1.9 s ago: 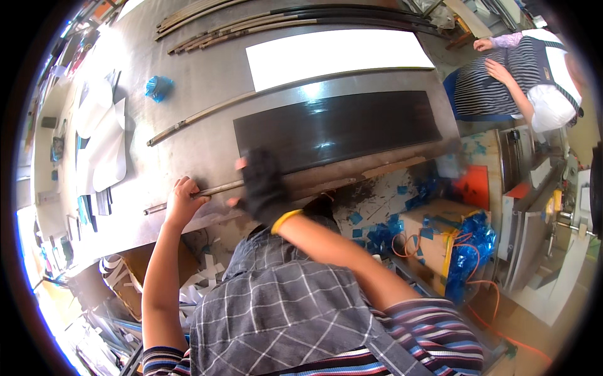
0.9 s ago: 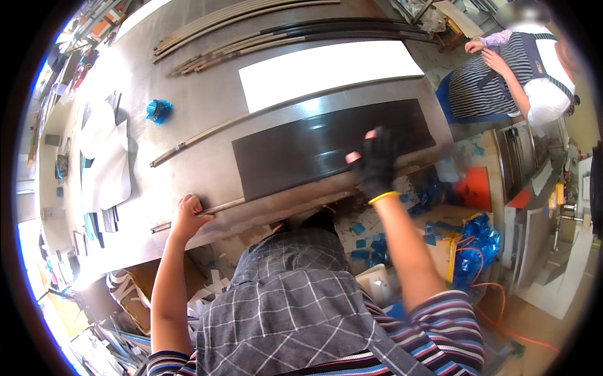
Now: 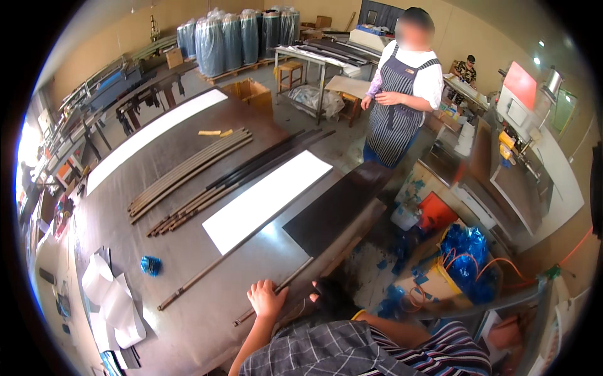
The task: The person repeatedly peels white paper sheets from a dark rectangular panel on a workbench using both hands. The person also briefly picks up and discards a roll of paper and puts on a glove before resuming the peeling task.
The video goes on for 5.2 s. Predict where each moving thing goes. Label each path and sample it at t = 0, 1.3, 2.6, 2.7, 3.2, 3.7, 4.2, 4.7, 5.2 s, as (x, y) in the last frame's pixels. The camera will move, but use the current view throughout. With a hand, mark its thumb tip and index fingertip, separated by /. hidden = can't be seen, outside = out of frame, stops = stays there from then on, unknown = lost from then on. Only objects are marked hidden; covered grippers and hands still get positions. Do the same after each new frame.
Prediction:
black rectangular sheet: (339, 209) (395, 100) (395, 100) (395, 100) hidden hidden hidden hidden hidden
long metal rod: (306, 263) (332, 191) hidden hidden hidden hidden hidden hidden hidden
long metal rod: (247, 235) (241, 239) (269, 290) (269, 291) (262, 294) (238, 310) (234, 313) stops
black rectangular sheet: (269, 199) (258, 202) (290, 244) (289, 249) (286, 252) (278, 248) stops
white backing paper sheet: (269, 199) (259, 201) (292, 241) (291, 245) (280, 251) (268, 255) stops
left hand: (285, 290)/(273, 288) (212, 279)/(201, 270) (232, 321)/(223, 319) (229, 324)/(220, 321) (230, 327)/(222, 325) (241, 318)/(232, 317) stops
right hand: (311, 299)/(314, 283) (312, 306)/(313, 300) (279, 281)/(281, 255) (285, 272)/(290, 249) (320, 247)/(320, 223) (242, 319)/(235, 302) (244, 304)/(248, 298) (247, 297)/(250, 295) (242, 303)/(246, 302)

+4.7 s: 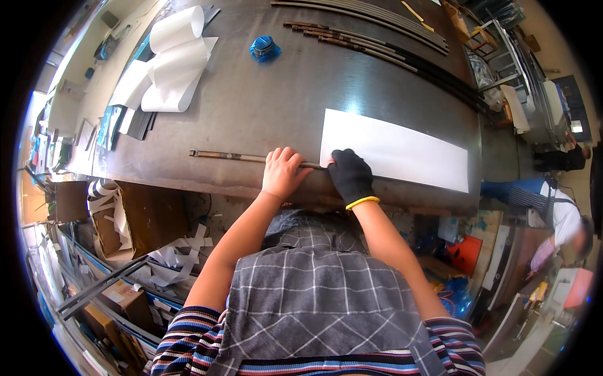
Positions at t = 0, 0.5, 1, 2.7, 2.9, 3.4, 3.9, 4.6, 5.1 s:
long metal rod: (322, 167) (321, 166) (331, 169) (331, 178) (324, 174) (336, 170) (339, 172) stops
black rectangular sheet: (396, 149) (397, 149) (390, 148) (402, 160) (404, 149) (410, 151) (429, 152) (420, 150) (431, 152)
white backing paper sheet: (396, 149) (396, 149) (421, 154) (186, 57) (182, 78) stops
left hand: (308, 170)/(302, 162) (306, 170)/(301, 161) (299, 169)/(293, 162) (184, 90)/(163, 87) (251, 168)/(247, 153) (260, 163)/(256, 156) (246, 161)/(242, 154) stops
right hand: (333, 159)/(337, 160) (325, 160)/(327, 162) (442, 180)/(446, 183) (366, 189)/(367, 183) (404, 195)/(408, 191) (380, 173)/(404, 159) (349, 170)/(375, 151) (376, 175)/(397, 160) (342, 163)/(373, 146)

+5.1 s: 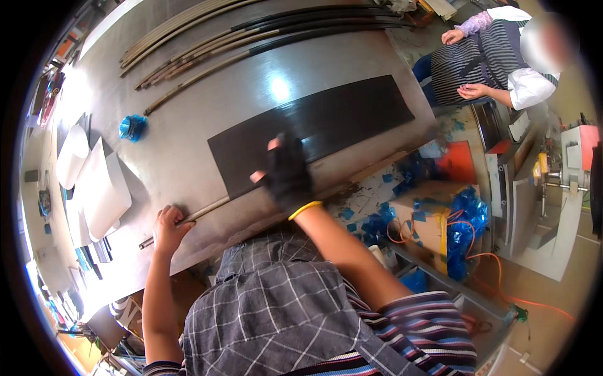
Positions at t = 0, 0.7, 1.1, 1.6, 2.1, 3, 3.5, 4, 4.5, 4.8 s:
long metal rod: (269, 183) (276, 182) (303, 158) hidden hidden hidden hidden hidden hidden hidden
black rectangular sheet: (311, 130) (325, 117) (346, 95) (366, 71) hidden hidden hidden hidden hidden hidden
bunch of white paper sheets: (98, 193) (98, 193) (98, 193) (98, 193) (102, 197) (135, 226) (146, 243) (135, 321) (144, 334) (142, 301)
curled white paper sheet: (72, 155) (72, 155) (72, 155) (72, 155) (70, 161) (85, 182) (92, 178) (101, 171) (111, 155) (62, 196)
left hand: (190, 226)/(179, 221) (200, 226)/(187, 222) (273, 180)/(258, 177) (128, 230)/(131, 229) (99, 229)/(103, 231) (151, 260)/(153, 247) (158, 260)/(157, 255) (155, 353)/(149, 351) (141, 347)/(142, 346) (140, 314)/(142, 321)
right hand: (259, 176)/(277, 141) (290, 169)/(299, 141) (276, 191)/(276, 164) (228, 204)/(214, 173) (88, 157)/(72, 142) (152, 219)/(137, 206) (160, 276)/(148, 258) (126, 214)/(110, 174) (123, 169)/(126, 153) (77, 231)/(79, 206)

